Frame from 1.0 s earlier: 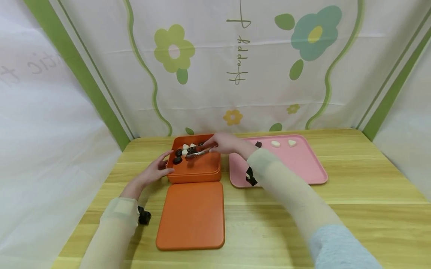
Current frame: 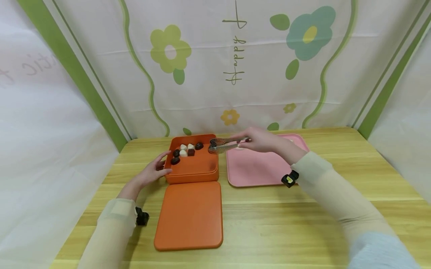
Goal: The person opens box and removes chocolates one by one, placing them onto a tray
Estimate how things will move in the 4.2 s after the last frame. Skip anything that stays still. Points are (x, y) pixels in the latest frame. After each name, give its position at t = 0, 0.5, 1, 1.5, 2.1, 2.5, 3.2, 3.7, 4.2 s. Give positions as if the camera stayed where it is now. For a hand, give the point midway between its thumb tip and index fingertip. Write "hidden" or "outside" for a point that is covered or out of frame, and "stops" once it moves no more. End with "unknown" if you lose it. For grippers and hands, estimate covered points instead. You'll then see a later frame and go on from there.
metal tongs: (228, 143) (246, 146) (256, 149) (257, 151) (255, 155) (256, 153) (237, 148) (215, 146) (202, 150)
dark oval chocolate: (213, 145) (230, 146) (241, 150) (242, 153) (241, 157) stops
right hand: (233, 144) (252, 146) (262, 149) (263, 152) (260, 156) (259, 154) (241, 150) (220, 148) (206, 151)

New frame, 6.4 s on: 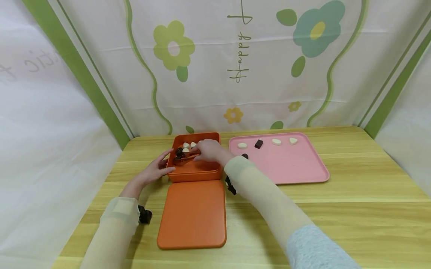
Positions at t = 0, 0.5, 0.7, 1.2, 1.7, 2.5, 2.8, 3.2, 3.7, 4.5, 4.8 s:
metal tongs: (188, 157) (189, 157) (191, 157) (198, 154) (204, 151) (228, 140) (243, 139) (264, 144) (279, 150) (279, 153) (279, 155)
dark oval chocolate: (178, 159) (179, 159) (181, 161) (188, 157) (191, 153) (211, 140) (225, 139) (244, 145) (260, 149) (263, 154) (263, 155)
right hand: (190, 157) (191, 158) (194, 157) (203, 154) (208, 151) (233, 142) (248, 141) (269, 146) (285, 152) (285, 155) (286, 157)

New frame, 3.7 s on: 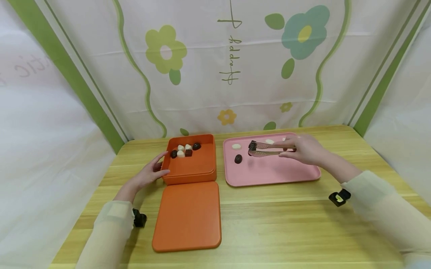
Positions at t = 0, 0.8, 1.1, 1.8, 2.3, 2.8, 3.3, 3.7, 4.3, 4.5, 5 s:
metal tongs: (271, 149) (272, 153) (272, 154) (271, 152) (262, 151) (251, 148) (234, 145) (220, 142) (205, 147) (203, 147) (201, 147)
dark oval chocolate: (252, 149) (256, 154) stops
right hand: (277, 152) (277, 155) (278, 156) (277, 154) (266, 153) (255, 150) (238, 146) (225, 144) (210, 148) (207, 149) (204, 146)

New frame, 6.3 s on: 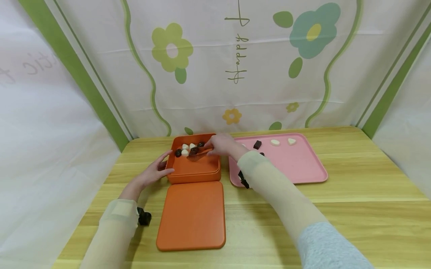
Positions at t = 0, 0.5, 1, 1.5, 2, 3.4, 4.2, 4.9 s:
metal tongs: (202, 152) (201, 151) (202, 147) (209, 144) (220, 141) (291, 144) (296, 155) (294, 148)
brown square chocolate: (194, 152) (193, 151) (194, 148) (199, 144) (206, 140) (273, 142) (279, 155) (279, 155)
right hand: (204, 152) (204, 150) (206, 148) (213, 144) (226, 141) (298, 146) (304, 158) (301, 150)

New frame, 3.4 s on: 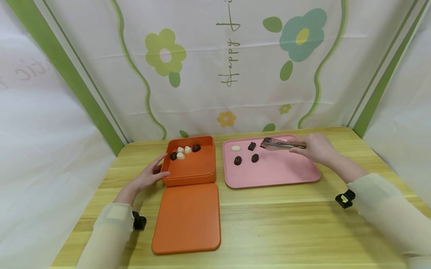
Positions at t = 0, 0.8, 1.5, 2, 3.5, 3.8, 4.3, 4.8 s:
metal tongs: (284, 144) (289, 155) (287, 148) (265, 151) (212, 144) (203, 144) (200, 145) (198, 146)
brown square chocolate: (266, 143) (273, 155) stops
right hand: (290, 147) (297, 158) (294, 151) (272, 152) (218, 143) (210, 142) (204, 144) (203, 144)

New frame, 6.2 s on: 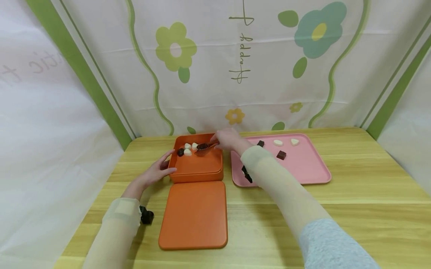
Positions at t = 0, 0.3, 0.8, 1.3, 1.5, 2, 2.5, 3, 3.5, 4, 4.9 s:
metal tongs: (209, 146) (208, 147) (206, 145) (214, 142) (221, 141) (246, 139) (274, 142) (302, 149) (318, 151) (319, 154) (314, 148)
dark rounded chocolate: (202, 147) (201, 148) (198, 144) (204, 143) (209, 141) (231, 138) (257, 141) (283, 146) (301, 148) (305, 152) (303, 156)
right hand: (212, 146) (212, 146) (210, 145) (219, 143) (225, 141) (250, 140) (280, 144) (309, 153) (327, 154) (329, 157) (321, 151)

